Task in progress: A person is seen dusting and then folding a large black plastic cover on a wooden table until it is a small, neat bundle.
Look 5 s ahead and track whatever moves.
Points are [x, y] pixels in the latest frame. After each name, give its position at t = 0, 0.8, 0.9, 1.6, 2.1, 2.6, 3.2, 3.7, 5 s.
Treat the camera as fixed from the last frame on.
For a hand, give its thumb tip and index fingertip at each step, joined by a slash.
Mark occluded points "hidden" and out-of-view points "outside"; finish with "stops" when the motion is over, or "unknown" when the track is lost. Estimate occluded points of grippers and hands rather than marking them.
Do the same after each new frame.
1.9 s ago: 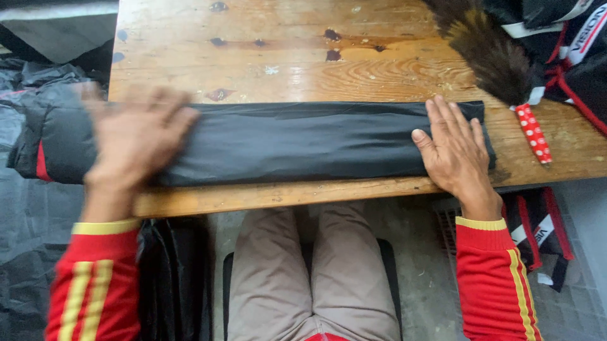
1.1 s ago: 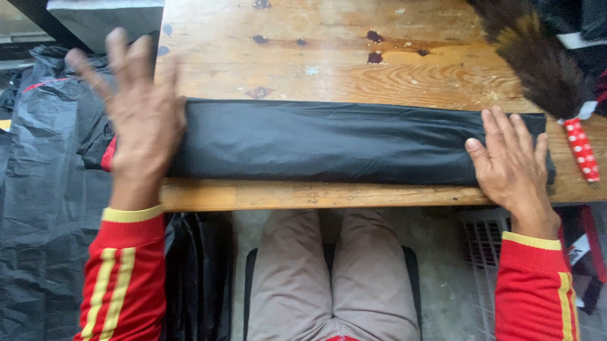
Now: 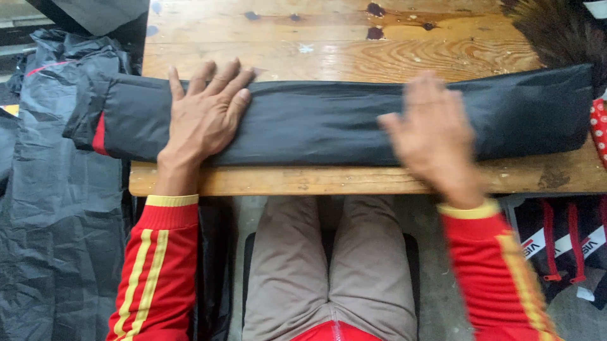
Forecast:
black plastic cover with red stripe: [332, 123] [330, 122] [325, 124] [360, 114] [350, 106] [339, 110] [329, 122] [333, 129] [339, 126]
left hand: [248, 95]/[255, 69] [164, 69]/[152, 62] [155, 71]/[156, 95] [307, 104]/[300, 65] [293, 96]/[290, 65] [214, 91]/[193, 64] [180, 88]/[165, 73] [211, 129]/[200, 100] [271, 123]/[256, 76]
right hand: [386, 119]/[413, 78] [468, 110]/[495, 77] [469, 112]/[495, 78] [499, 112]/[538, 78] [341, 116]/[367, 74] [487, 108]/[510, 74] [490, 133]/[510, 99] [486, 128]/[483, 94] [228, 135]/[258, 79]

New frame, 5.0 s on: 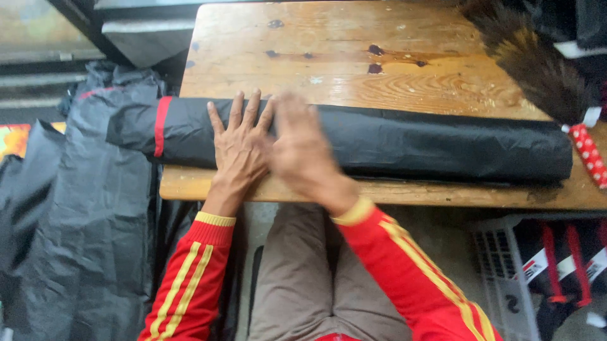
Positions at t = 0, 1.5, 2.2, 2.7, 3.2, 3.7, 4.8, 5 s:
black plastic cover with red stripe: [341, 140] [334, 163] [335, 173] [335, 133] [375, 154] [353, 172] [304, 124] [305, 135]
left hand: [284, 138]/[274, 100] [279, 210]/[277, 157] [210, 154]/[207, 146] [307, 100]/[314, 62] [345, 147]/[348, 115] [359, 172]/[379, 157] [299, 178]/[302, 171] [285, 124]/[250, 82]
right hand: [249, 142]/[275, 100] [506, 226]/[488, 204] [522, 194]/[514, 179] [506, 159]/[508, 160] [598, 193]/[591, 175] outside [289, 51]/[295, 44] [268, 38]/[274, 9]

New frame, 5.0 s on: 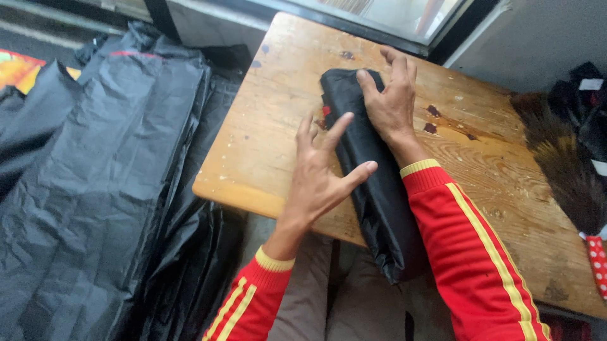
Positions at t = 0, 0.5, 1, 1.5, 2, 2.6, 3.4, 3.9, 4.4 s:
black plastic cover with red stripe: [377, 180] [394, 170] [454, 197] [463, 205] [462, 204] [458, 203] [453, 203] [466, 226] [436, 215]
left hand: [372, 167]/[350, 115] [367, 113]/[347, 81] [390, 217]/[372, 205] [395, 234]/[400, 223] [384, 264]/[431, 256] [411, 265]/[429, 260] [416, 220]/[409, 200] [465, 251]/[479, 227] [464, 212]/[492, 193]
right hand: [364, 74]/[380, 51] [429, 259]/[396, 234] [459, 248]/[484, 207] [440, 262]/[461, 234] [428, 320]/[459, 257] [453, 282]/[435, 269] [411, 294]/[442, 271] [446, 293]/[432, 283] [444, 280]/[432, 270]

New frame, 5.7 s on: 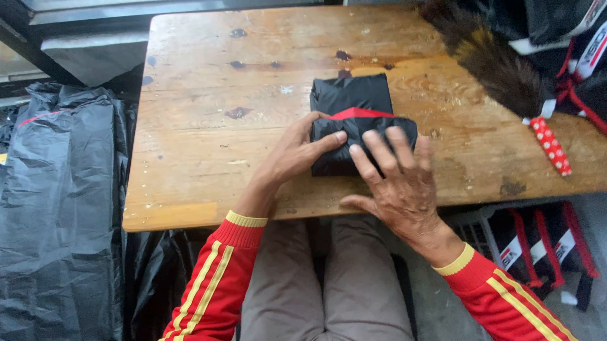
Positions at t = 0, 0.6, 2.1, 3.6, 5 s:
black plastic cover with red stripe: [357, 125] [337, 125] [290, 183] [361, 143] [521, 131]
left hand: [348, 138]/[341, 123] [301, 106]/[279, 99] [239, 135]/[283, 159] [383, 152]/[354, 116] [561, 4]/outside
right hand: [339, 200]/[352, 147] [347, 177]/[335, 128] [343, 191]/[320, 138] [403, 105]/[377, 125] [533, 135]/[544, 122]

